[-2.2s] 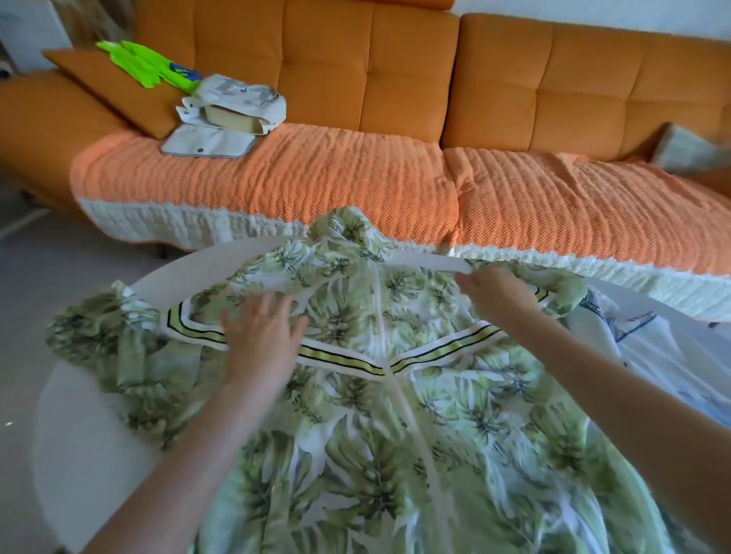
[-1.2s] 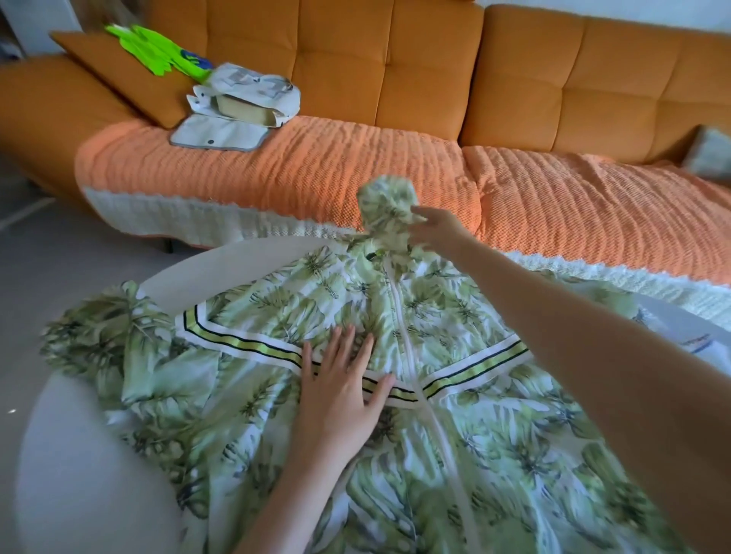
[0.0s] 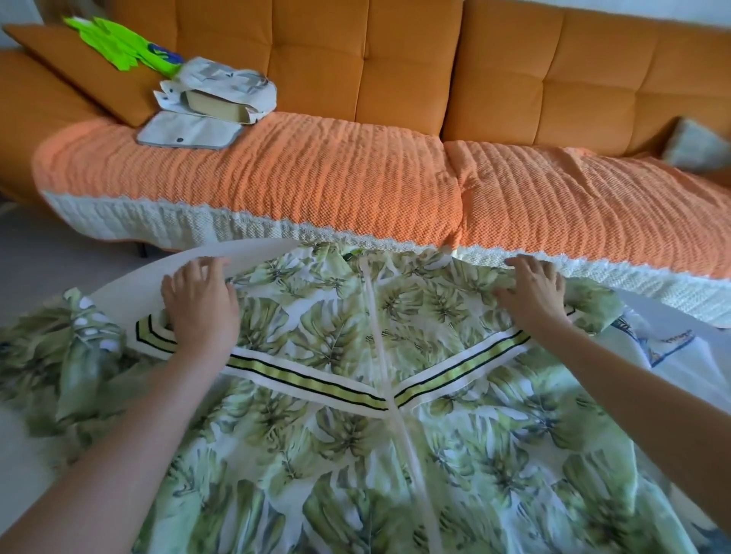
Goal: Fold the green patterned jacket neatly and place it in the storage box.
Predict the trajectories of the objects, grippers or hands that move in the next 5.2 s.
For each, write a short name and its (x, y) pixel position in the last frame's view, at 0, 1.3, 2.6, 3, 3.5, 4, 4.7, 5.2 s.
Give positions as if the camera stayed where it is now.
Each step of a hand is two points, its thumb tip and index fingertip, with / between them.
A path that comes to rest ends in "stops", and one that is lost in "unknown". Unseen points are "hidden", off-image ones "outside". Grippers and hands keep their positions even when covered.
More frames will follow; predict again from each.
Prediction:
green leaf-patterned jacket: (383, 428) (389, 406) (419, 410) (420, 414) (442, 455) (447, 512) outside (461, 545)
left hand: (230, 287)/(225, 268) (494, 374)/(481, 326) (668, 516)/(655, 480) outside/(626, 542) outside outside/(500, 546) outside outside
right hand: (496, 286)/(505, 261) (696, 237)/(704, 261) (649, 309)/(646, 306) (633, 277)/(627, 276) (702, 521)/outside outside outside outside

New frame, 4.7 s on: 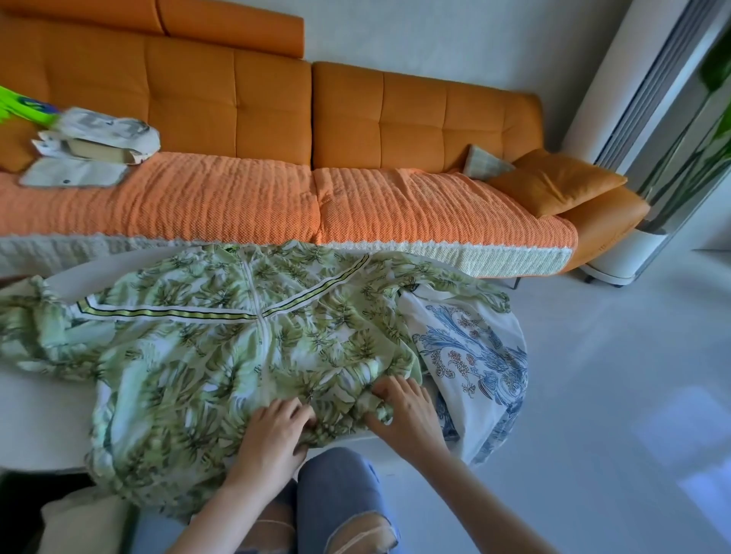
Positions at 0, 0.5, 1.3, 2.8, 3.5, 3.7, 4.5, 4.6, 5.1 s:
green leaf-patterned jacket: (260, 354) (265, 351) (250, 346) (234, 330) (214, 332) (215, 329) (207, 329) (214, 327) (229, 330)
left hand: (302, 481)/(309, 443) (296, 418)/(296, 400) (116, 400)/(102, 385) outside outside outside (36, 352)/(21, 333) (27, 358)/(5, 340) (128, 297)/(120, 280)
right hand: (364, 415)/(374, 396) (418, 429)/(406, 431) (253, 359)/(250, 348) (70, 351)/(78, 334) (78, 309)/(59, 303) (67, 310)/(55, 297) (29, 339)/(41, 320) (47, 324)/(49, 301) (148, 274)/(137, 264)

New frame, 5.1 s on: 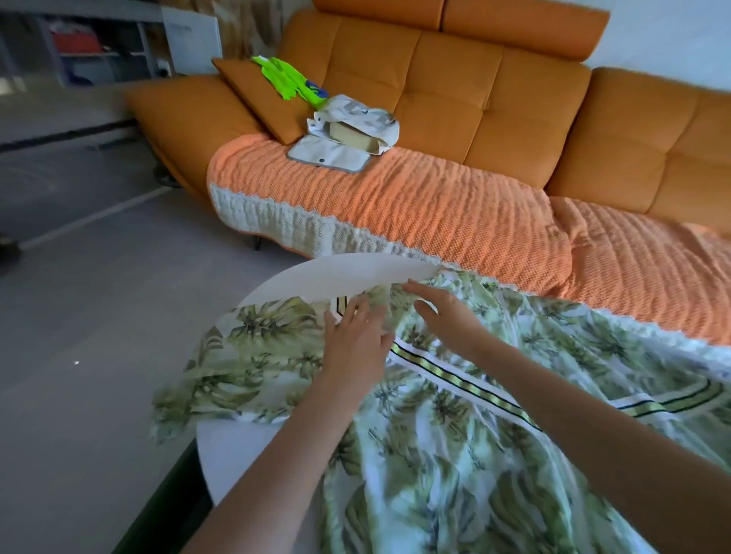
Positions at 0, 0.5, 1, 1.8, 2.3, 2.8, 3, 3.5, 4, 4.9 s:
green leaf-patterned jacket: (503, 428) (499, 426) (493, 414) (500, 396) (501, 388) (516, 384) (532, 396) (532, 424) (556, 463) (539, 450)
left hand: (389, 326)/(381, 297) (377, 313)/(353, 282) (482, 326)/(480, 308) (475, 322)/(482, 312) (478, 261)/(441, 258) (507, 241)/(522, 246) (564, 305)/(559, 322) (483, 350)/(475, 359) (493, 365)/(501, 384) (456, 305)/(437, 321)
right hand: (414, 300)/(401, 281) (424, 293)/(423, 279) (479, 257)/(492, 273) (507, 266)/(501, 270) (485, 351)/(483, 352) (545, 326)/(533, 317) (642, 254)/(580, 293) (616, 386)/(612, 392) (673, 400)/(662, 446) (634, 449)/(608, 400)

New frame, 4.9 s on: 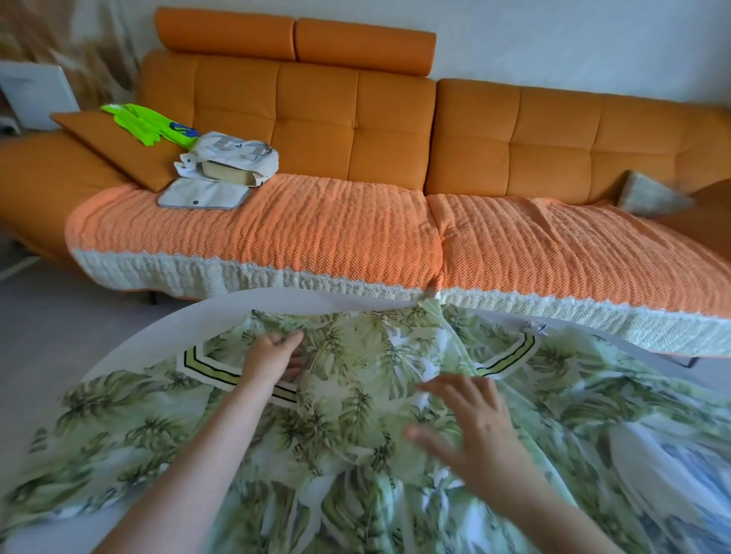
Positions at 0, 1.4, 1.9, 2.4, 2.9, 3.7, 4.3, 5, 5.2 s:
green leaf-patterned jacket: (371, 445) (382, 467) (386, 454) (386, 450) (384, 448) (408, 449) (409, 442) (399, 458) (402, 457)
left hand: (302, 328)/(292, 347) (311, 455)/(288, 408) (382, 448)/(357, 383) (427, 424)/(403, 370) (402, 399)/(381, 357) (466, 403)/(442, 360) (579, 497)/(540, 425) (421, 361)/(406, 365) (421, 347)/(381, 349)
right hand: (405, 429)/(408, 386) (493, 441)/(485, 436) (421, 420)/(424, 370) (395, 341)/(404, 310) (410, 355)/(416, 316) (546, 393)/(542, 368) (708, 396)/(704, 410) (465, 429)/(443, 394) (488, 414)/(469, 370)

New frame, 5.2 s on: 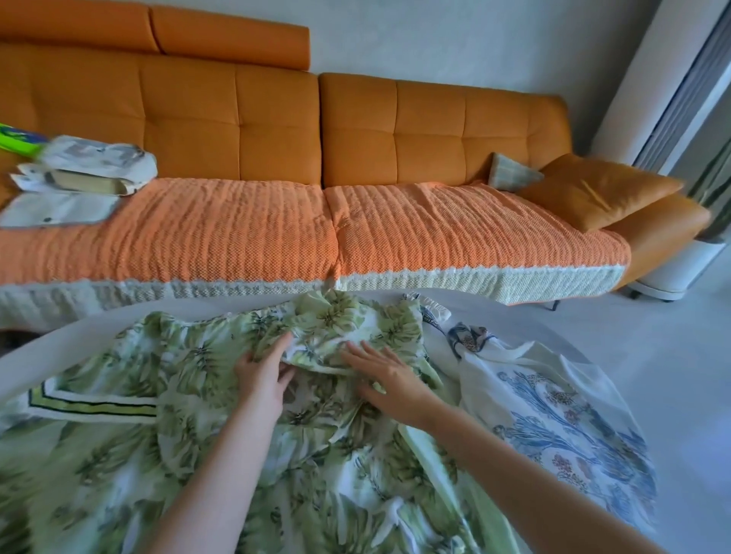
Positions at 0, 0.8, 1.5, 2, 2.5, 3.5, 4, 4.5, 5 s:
green leaf-patterned jacket: (286, 440) (289, 440) (278, 434) (247, 449) (237, 454) (216, 462) (255, 446) (256, 458) (264, 448)
left hand: (293, 334)/(263, 344) (267, 335)/(265, 320) (271, 382)/(263, 352) (46, 420)/(56, 405) outside outside (183, 469)/(176, 418) (99, 448)/(90, 416) (127, 415)/(113, 378)
right hand: (359, 382)/(340, 347) (363, 340)/(362, 319) (327, 378)/(324, 344) (200, 392)/(200, 364) (145, 458)/(131, 426) (100, 419)/(113, 393) (144, 361)/(199, 351) (264, 325)/(268, 317) (273, 339)/(297, 328)

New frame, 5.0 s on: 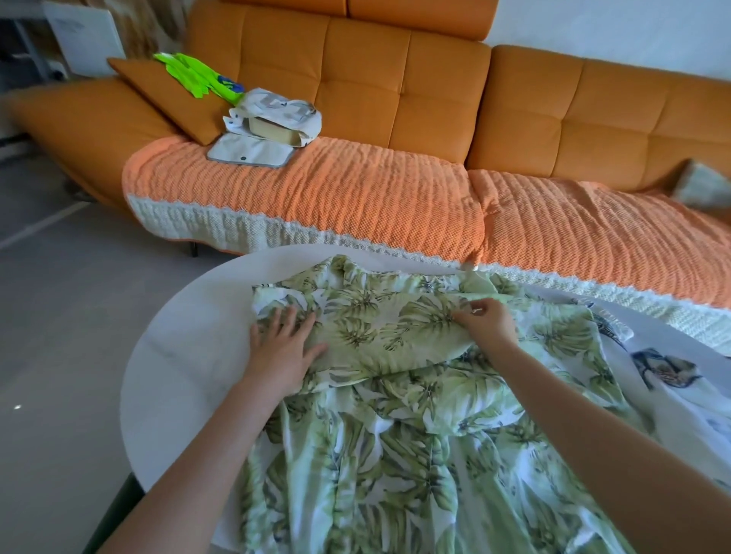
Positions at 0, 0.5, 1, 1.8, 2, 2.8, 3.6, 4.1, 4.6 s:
green leaf-patterned jacket: (428, 406) (425, 404) (442, 405) (498, 403) (503, 395) (489, 409) (532, 476) (547, 492) (567, 518)
left hand: (326, 337)/(314, 303) (314, 328)/(306, 302) (271, 300)/(261, 307) (397, 244)/(387, 242) (432, 283)/(422, 276) (406, 336)/(401, 306) outside/(363, 551) outside outside
right hand: (450, 308)/(469, 304) (409, 330)/(420, 306) (218, 395)/(275, 357) (408, 346)/(391, 339) (450, 364)/(447, 340) (425, 367)/(416, 339) (370, 465)/(407, 460) (462, 478)/(463, 450) outside

